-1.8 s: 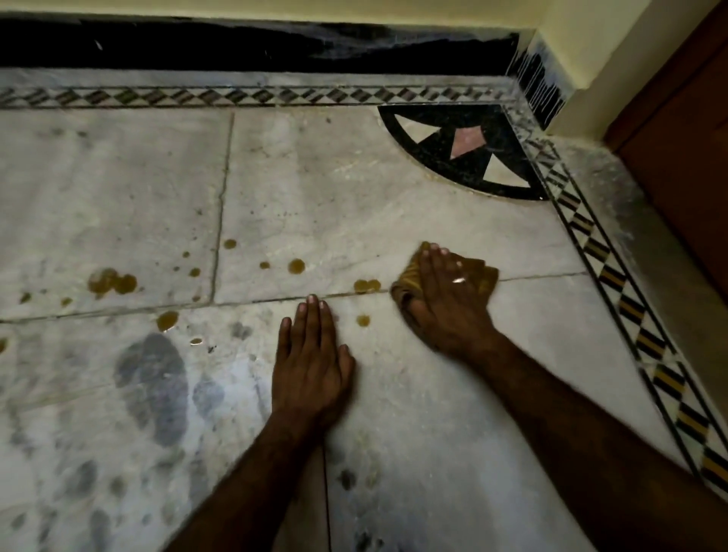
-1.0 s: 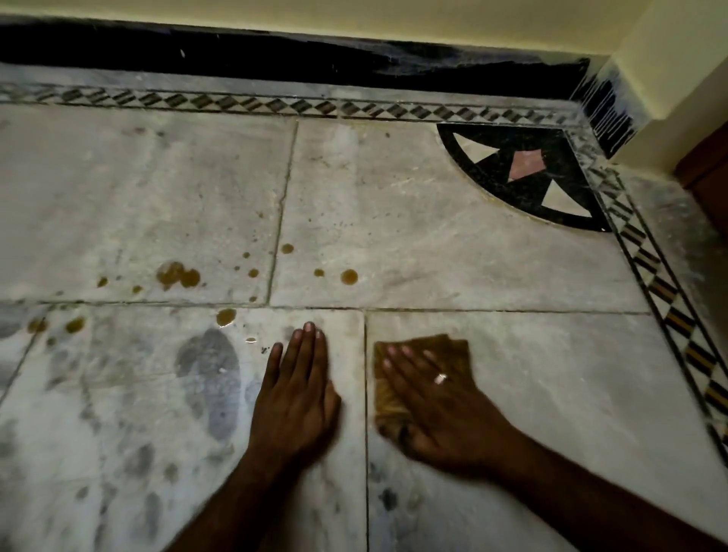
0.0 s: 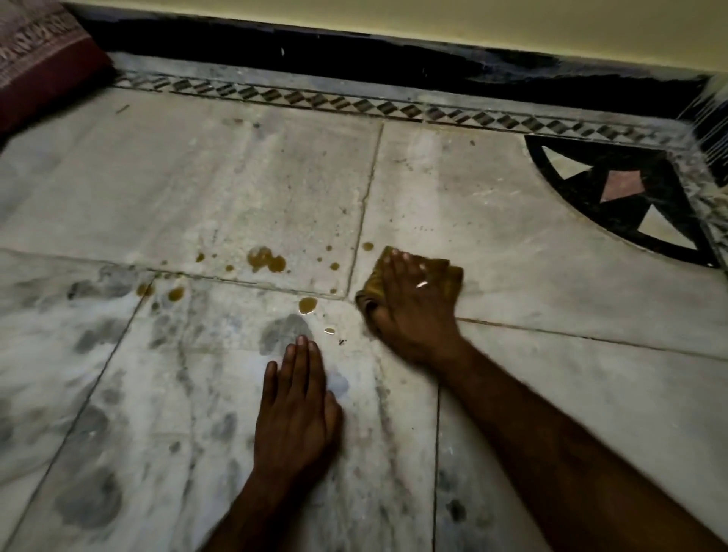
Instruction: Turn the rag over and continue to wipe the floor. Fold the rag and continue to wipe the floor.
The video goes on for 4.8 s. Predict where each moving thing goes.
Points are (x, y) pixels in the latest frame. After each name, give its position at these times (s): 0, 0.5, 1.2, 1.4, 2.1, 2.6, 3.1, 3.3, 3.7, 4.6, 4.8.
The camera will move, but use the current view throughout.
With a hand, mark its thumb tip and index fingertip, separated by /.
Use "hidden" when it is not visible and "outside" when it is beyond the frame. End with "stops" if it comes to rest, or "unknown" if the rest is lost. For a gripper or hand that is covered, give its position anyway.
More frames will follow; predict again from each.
yellow patterned rag: (409, 287) (359, 391) (360, 452) (358, 472) (423, 256) (434, 281) (59, 217) (117, 212) (198, 248) (304, 232) (317, 229)
left hand: (324, 396)/(308, 350) (305, 396)/(292, 353) (336, 407)/(331, 400) (343, 428)/(346, 412) (270, 311)/(297, 239) (294, 210)/(312, 157) outside (63, 204)/(58, 29) (59, 233)/(110, 205) (239, 242)/(271, 208) (193, 196)/(229, 195)
right hand: (375, 304)/(391, 268) (324, 454)/(310, 387) (415, 429)/(413, 366) (386, 444)/(389, 410) unknown

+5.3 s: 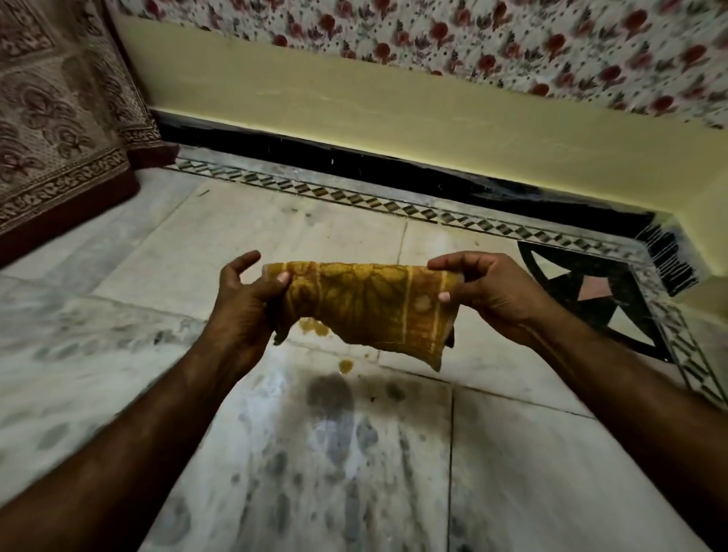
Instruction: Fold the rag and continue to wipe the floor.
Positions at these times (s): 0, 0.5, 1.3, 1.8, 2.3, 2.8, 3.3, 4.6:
yellow patterned rag: (366, 305) (364, 297) (350, 325) (348, 332) (434, 357) (409, 390) (398, 396) (402, 323)
left hand: (284, 278)/(268, 255) (291, 289)/(279, 267) (334, 361)/(347, 300) (349, 337)/(347, 302) (343, 332)/(344, 322) (342, 394)/(326, 367) (340, 398)/(322, 367) (329, 396)/(311, 364)
right hand: (445, 302)/(431, 271) (447, 275)/(441, 268) (405, 316)/(404, 283) (346, 367)/(359, 322) (438, 352)/(425, 337) (388, 401)/(402, 372) (384, 420)/(386, 377) (388, 327)/(393, 301)

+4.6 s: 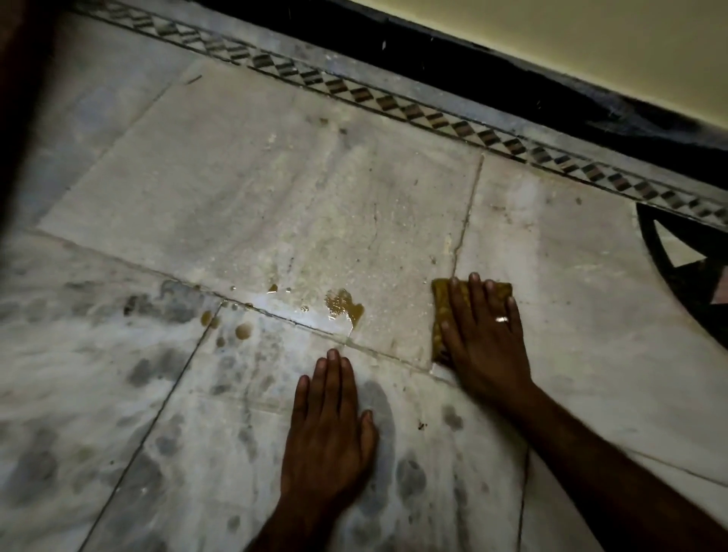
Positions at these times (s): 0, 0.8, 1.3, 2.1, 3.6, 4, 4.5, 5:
yellow patterned rag: (470, 319) (422, 328) (348, 377) (287, 356) (289, 320) (456, 355) (460, 471) (550, 536)
left hand: (363, 413)/(340, 364) (307, 407)/(280, 361) (294, 410)/(273, 365) (167, 358)/(130, 330) (170, 356)/(131, 328) (271, 386)/(244, 341) (433, 502)/(402, 428) outside/(562, 431)
right hand: (451, 322)/(460, 283) (410, 339)/(408, 298) (337, 402)/(319, 356) (281, 379)/(263, 333) (283, 337)/(270, 307) (431, 369)/(440, 323) (459, 528)/(442, 466) (578, 496)/(550, 474)

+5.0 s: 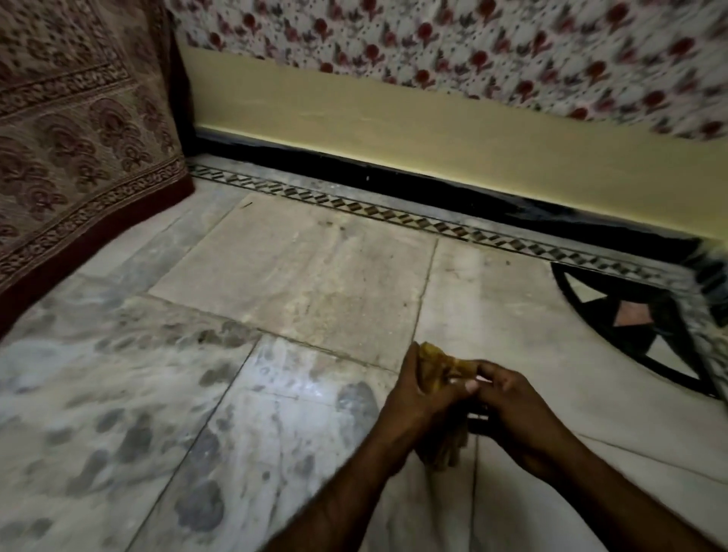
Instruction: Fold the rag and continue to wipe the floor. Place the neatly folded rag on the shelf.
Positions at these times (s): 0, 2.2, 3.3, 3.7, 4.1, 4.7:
yellow patterned rag: (441, 401) (494, 375) (480, 309) (483, 317) (490, 313) (451, 302)
left hand: (485, 384)/(449, 354) (508, 375)/(516, 314) (455, 303)/(426, 240) (461, 294)/(456, 259) (469, 239)/(464, 235) (435, 314)/(433, 252)
right hand: (455, 380)/(442, 374) (512, 260)/(487, 291) (522, 314)/(535, 264) (519, 309)/(528, 275) (552, 261)/(515, 265) (476, 289)/(481, 262)

